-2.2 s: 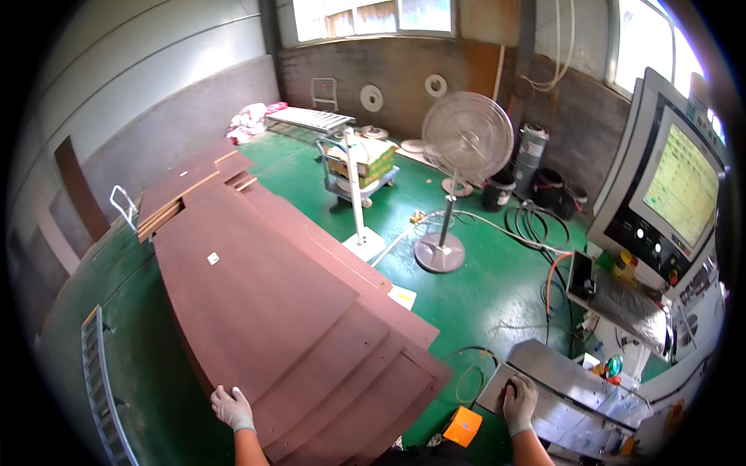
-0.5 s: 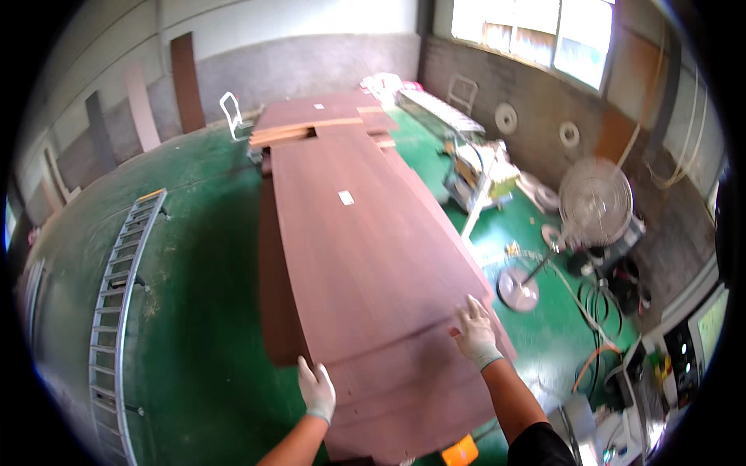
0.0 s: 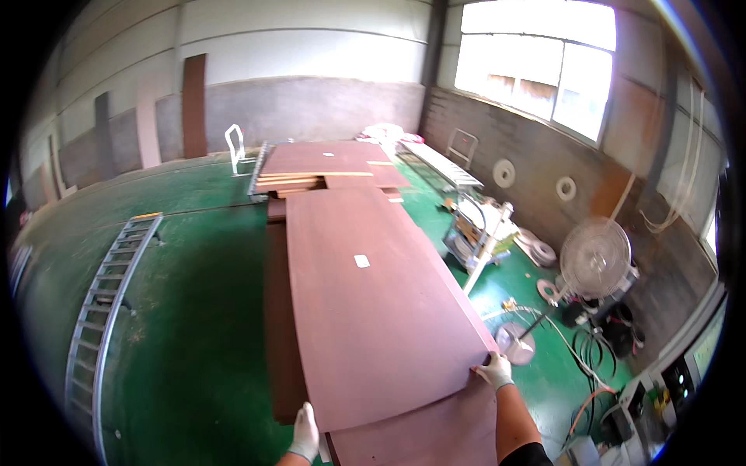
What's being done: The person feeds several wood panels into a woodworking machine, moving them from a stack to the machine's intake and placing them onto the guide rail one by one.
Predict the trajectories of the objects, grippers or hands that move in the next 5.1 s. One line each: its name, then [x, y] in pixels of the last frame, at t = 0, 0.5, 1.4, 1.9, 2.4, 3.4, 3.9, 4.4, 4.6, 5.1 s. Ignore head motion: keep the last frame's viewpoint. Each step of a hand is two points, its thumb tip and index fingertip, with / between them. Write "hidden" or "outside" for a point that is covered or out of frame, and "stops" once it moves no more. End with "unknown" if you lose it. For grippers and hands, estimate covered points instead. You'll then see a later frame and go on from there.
brown wood panel with white label: [371, 285] [373, 323] [435, 445] outside outside outside outside stops
left hand: [313, 406]/[314, 409] [277, 435]/[281, 446] outside outside outside [352, 411]/[336, 392] [382, 426]/[364, 404] [386, 430]/[365, 407] stops
right hand: [472, 368]/[491, 355] [472, 413]/[477, 409] outside unknown

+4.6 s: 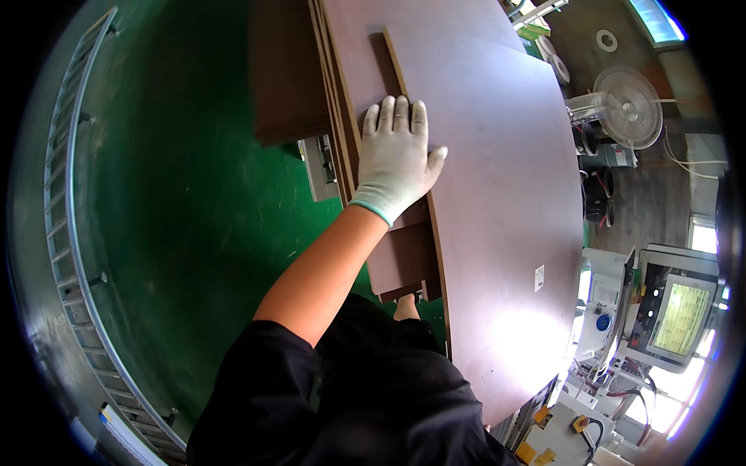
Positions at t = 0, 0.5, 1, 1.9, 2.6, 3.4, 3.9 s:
brown wood panel with white label: [507, 233] [510, 239] [512, 243] [538, 318] [527, 348] [507, 384] [518, 404]
left hand: [439, 147]/[416, 101] [437, 147]/[413, 103] [418, 145]/[414, 108] [405, 169]/[402, 183] [405, 216]/[387, 221] [431, 341]/[431, 347] [430, 288]/[415, 267]

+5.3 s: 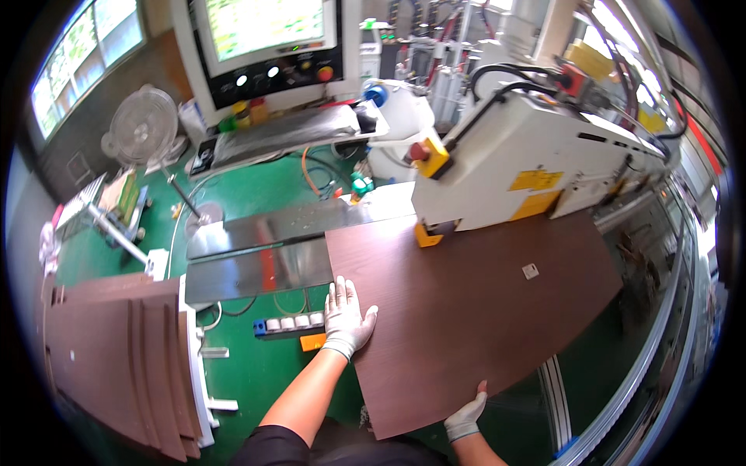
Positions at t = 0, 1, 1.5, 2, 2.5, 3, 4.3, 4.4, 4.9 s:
brown wood panel with white label: [478, 303] [562, 256] [703, 262] stops
left hand: [373, 309]/[344, 282] [343, 315]/[329, 301] [315, 324]/[304, 290] [315, 329]/[299, 282] [314, 328]/[303, 283] [314, 307]/[303, 292] [326, 318]/[311, 301] stops
right hand: [486, 381]/[468, 368] [525, 350]/[519, 345] unknown

